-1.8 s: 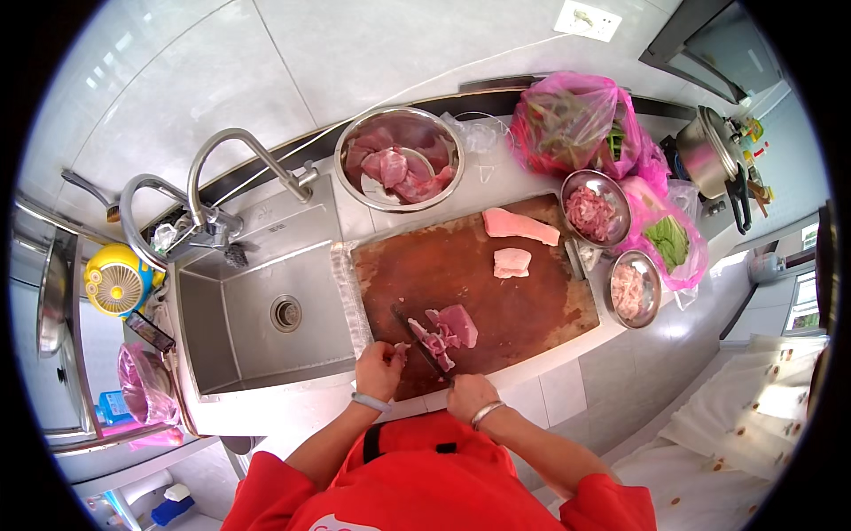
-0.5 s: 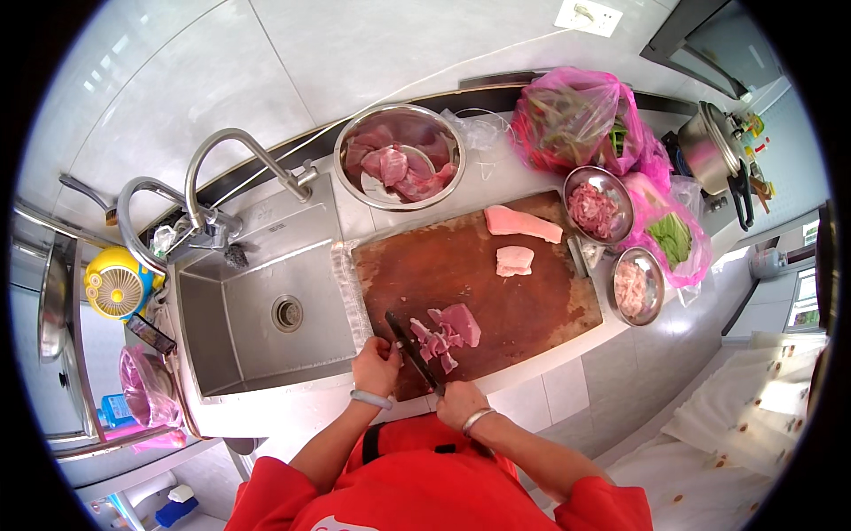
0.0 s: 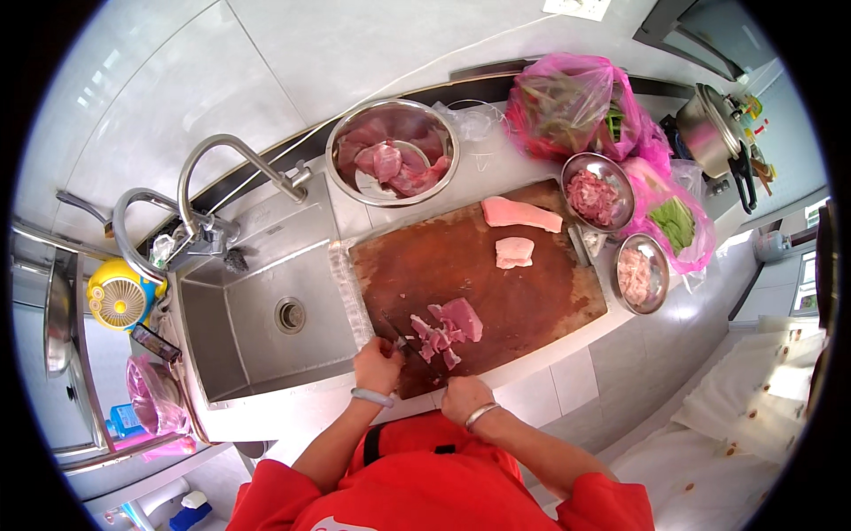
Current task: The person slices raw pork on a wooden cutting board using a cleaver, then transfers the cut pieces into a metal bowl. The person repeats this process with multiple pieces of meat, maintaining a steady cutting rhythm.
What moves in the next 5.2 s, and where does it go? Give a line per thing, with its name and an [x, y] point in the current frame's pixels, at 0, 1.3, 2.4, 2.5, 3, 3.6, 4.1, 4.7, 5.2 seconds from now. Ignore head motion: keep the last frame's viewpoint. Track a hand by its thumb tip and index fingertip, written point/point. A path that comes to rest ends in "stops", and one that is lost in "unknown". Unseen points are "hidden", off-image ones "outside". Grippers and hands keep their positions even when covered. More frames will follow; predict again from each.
black cleaver with wooden handle: [415, 354] [441, 340] [447, 354] [441, 357] [430, 361] [429, 344] [431, 342] [429, 346] [425, 353]
left hand: [397, 349]/[391, 349] [398, 338]/[394, 335] [627, 270]/[630, 269] [631, 260]/[632, 258] [373, 344]/[367, 343] [402, 359]/[407, 348] [406, 350]/[403, 341] stops
right hand: [448, 395]/[452, 397] [472, 384]/[473, 383] [469, 372]/[468, 373] [470, 371]/[469, 372] [465, 390]/[467, 390] [460, 382]/[464, 380] [461, 379]/[467, 380] [462, 381]/[466, 380] [461, 388]/[466, 385]

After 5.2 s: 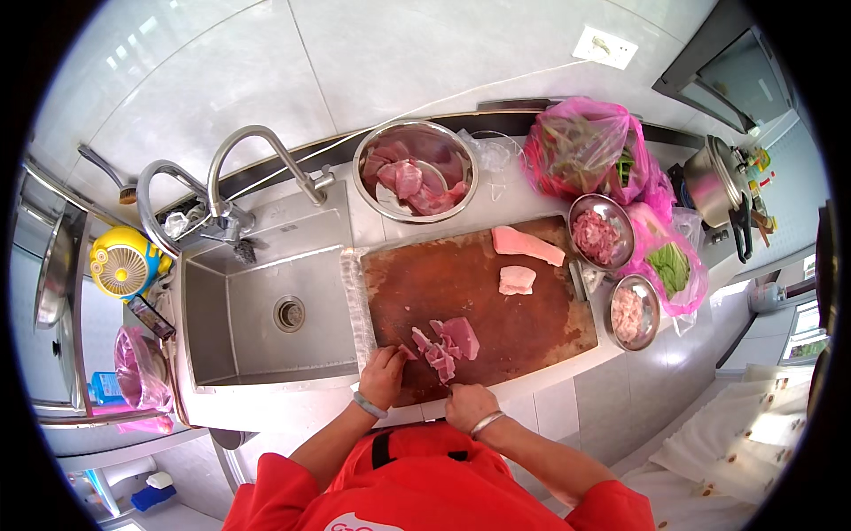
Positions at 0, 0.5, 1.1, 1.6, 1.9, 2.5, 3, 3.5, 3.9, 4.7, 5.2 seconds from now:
black cleaver with wooden handle: [420, 365] [413, 366] [401, 351] [410, 359] [409, 361] [416, 356] [401, 350] [421, 351] [409, 359] [411, 361] [389, 340]
right hand: [452, 402]/[456, 400] [450, 403]/[454, 399] [441, 391]/[442, 391] [451, 399]/[453, 398] [449, 403]/[450, 402] [453, 403]/[456, 400] [437, 393]/[437, 390] [457, 397]/[457, 396] [445, 402]/[448, 402] [449, 405]/[453, 405] [421, 374]/[420, 364]

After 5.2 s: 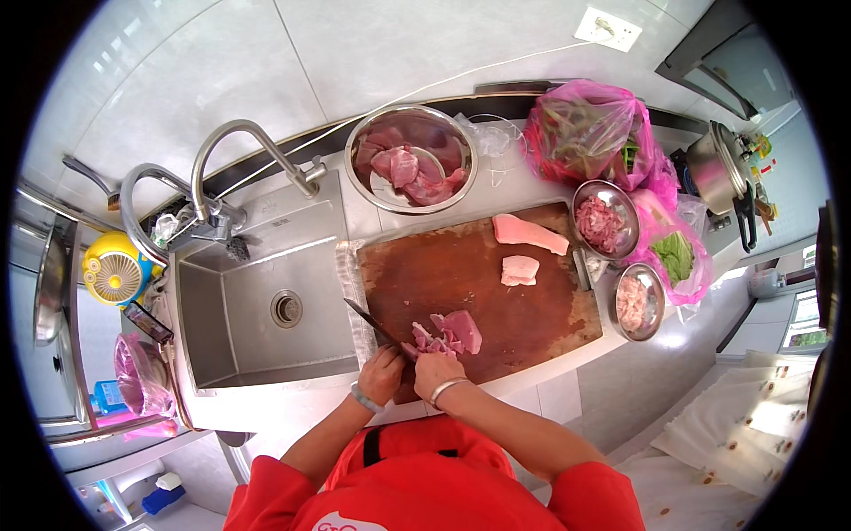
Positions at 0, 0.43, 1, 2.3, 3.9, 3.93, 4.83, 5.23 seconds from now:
black cleaver with wooden handle: [387, 336] [417, 357] [389, 341] [413, 356] [423, 375] [422, 378] [443, 389] [477, 364]
left hand: [398, 367]/[405, 358] [399, 364]/[407, 356] [397, 367]/[405, 356] [396, 362]/[402, 355] [429, 357]/[436, 355] [430, 358]/[436, 356] [416, 312]/[419, 312] [430, 329]/[434, 319]
right hand: [421, 370]/[420, 359] [454, 393]/[456, 392] [428, 366]/[427, 359] [457, 389]/[458, 390] [448, 387]/[455, 375] [447, 387]/[454, 375] [474, 408]/[480, 389] [494, 409]/[496, 407]

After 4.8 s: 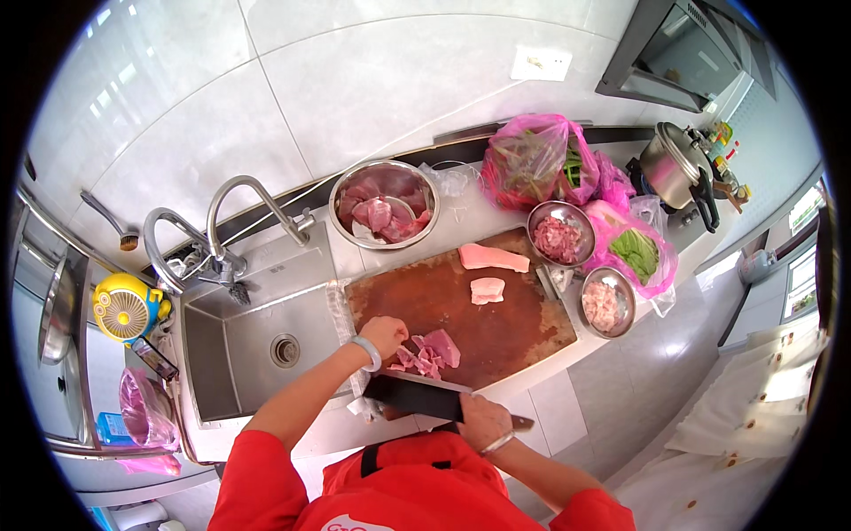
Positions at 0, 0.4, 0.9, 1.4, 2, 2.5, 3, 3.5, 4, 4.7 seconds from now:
black cleaver with wooden handle: [431, 401] [462, 378] [459, 402] [453, 386] [455, 394] [443, 390] [600, 354] [625, 347] [614, 314] [640, 347]
pile of sliced pork: [419, 361] [428, 361] [421, 373] [414, 370] [416, 372] [412, 368] [593, 316] [603, 313] hidden hidden
left hand: [402, 336]/[404, 337] [416, 351]/[419, 343] [408, 381]/[413, 369] [387, 330]/[388, 325] [413, 387]/[406, 357] [414, 380]/[410, 347] [591, 325]/[602, 291] [591, 302]/[597, 293] [586, 254]/[591, 250] [589, 320]/[597, 315]
right hand: [462, 416]/[465, 398] [483, 417]/[486, 417] [475, 426]/[478, 427] [475, 425]/[478, 426] [467, 427]/[473, 436] [451, 423]/[460, 433] [588, 386]/[583, 400] [613, 373]/[607, 384] [608, 346]/[603, 362] [626, 373]/[621, 385]

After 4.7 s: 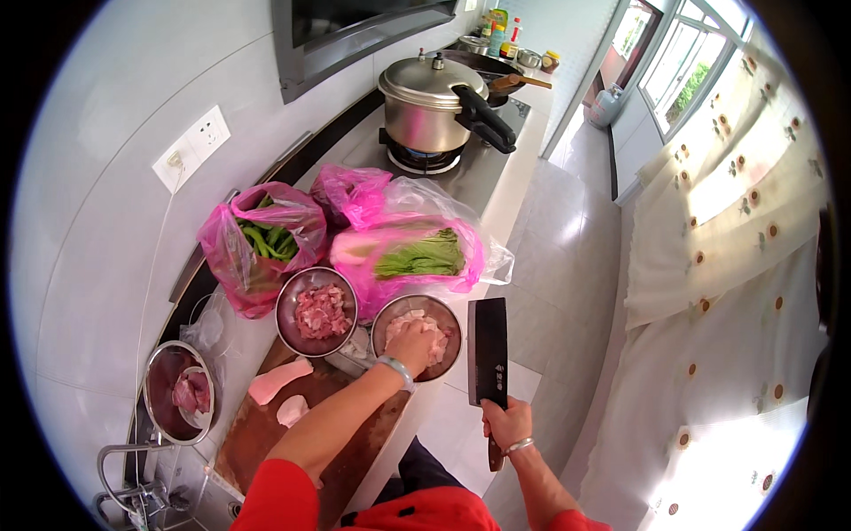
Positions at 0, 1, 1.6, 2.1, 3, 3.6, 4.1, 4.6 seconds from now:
black cleaver with wooden handle: [489, 364] [514, 345] [525, 317] [527, 319] [505, 318] [494, 313] [489, 310] [495, 305]
left hand: [429, 349]/[434, 338] [426, 351]/[429, 342] [430, 330]/[428, 326] [443, 333]/[439, 328] [415, 369]/[405, 363] [352, 333]/[350, 324] [416, 364]/[417, 360] [412, 355]/[414, 352]
right hand: [488, 403]/[489, 418] [516, 383]/[519, 397] [531, 354]/[534, 367] [533, 355]/[535, 368] [514, 355]/[519, 367] [505, 350]/[508, 362] [502, 347]/[508, 357] [507, 342]/[513, 353]

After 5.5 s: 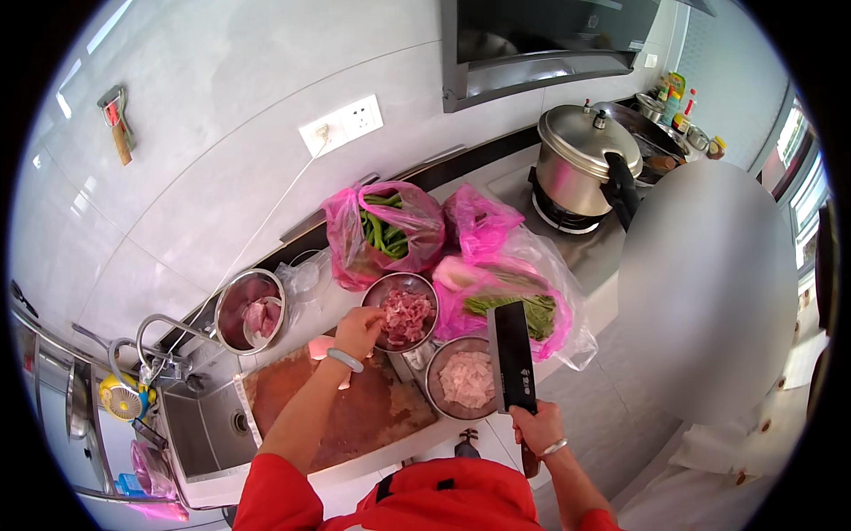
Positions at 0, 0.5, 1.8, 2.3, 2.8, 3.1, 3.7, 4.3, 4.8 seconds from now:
black cleaver with wooden handle: [515, 368] [491, 361] [332, 406] [340, 414] [328, 440] [335, 439] [332, 447] [347, 438] [346, 451]
chunk of lean pork: hidden hidden [316, 434] [289, 438] [290, 436] [292, 435] stops
left hand: [379, 322]/[383, 315] [375, 320]/[374, 314] [316, 430]/[318, 418] [292, 442]/[291, 436] [305, 451]/[304, 444] [306, 450]/[306, 444] [308, 453]/[308, 444] [301, 437]/[299, 433] [304, 430]/[304, 428]
right hand: [513, 408]/[515, 421] [498, 402]/[503, 416] [349, 439]/[361, 449] [352, 444]/[365, 451] [355, 454]/[366, 454] [361, 453]/[371, 452] [363, 461]/[367, 456] [382, 460]/[389, 458] [384, 463]/[388, 461]

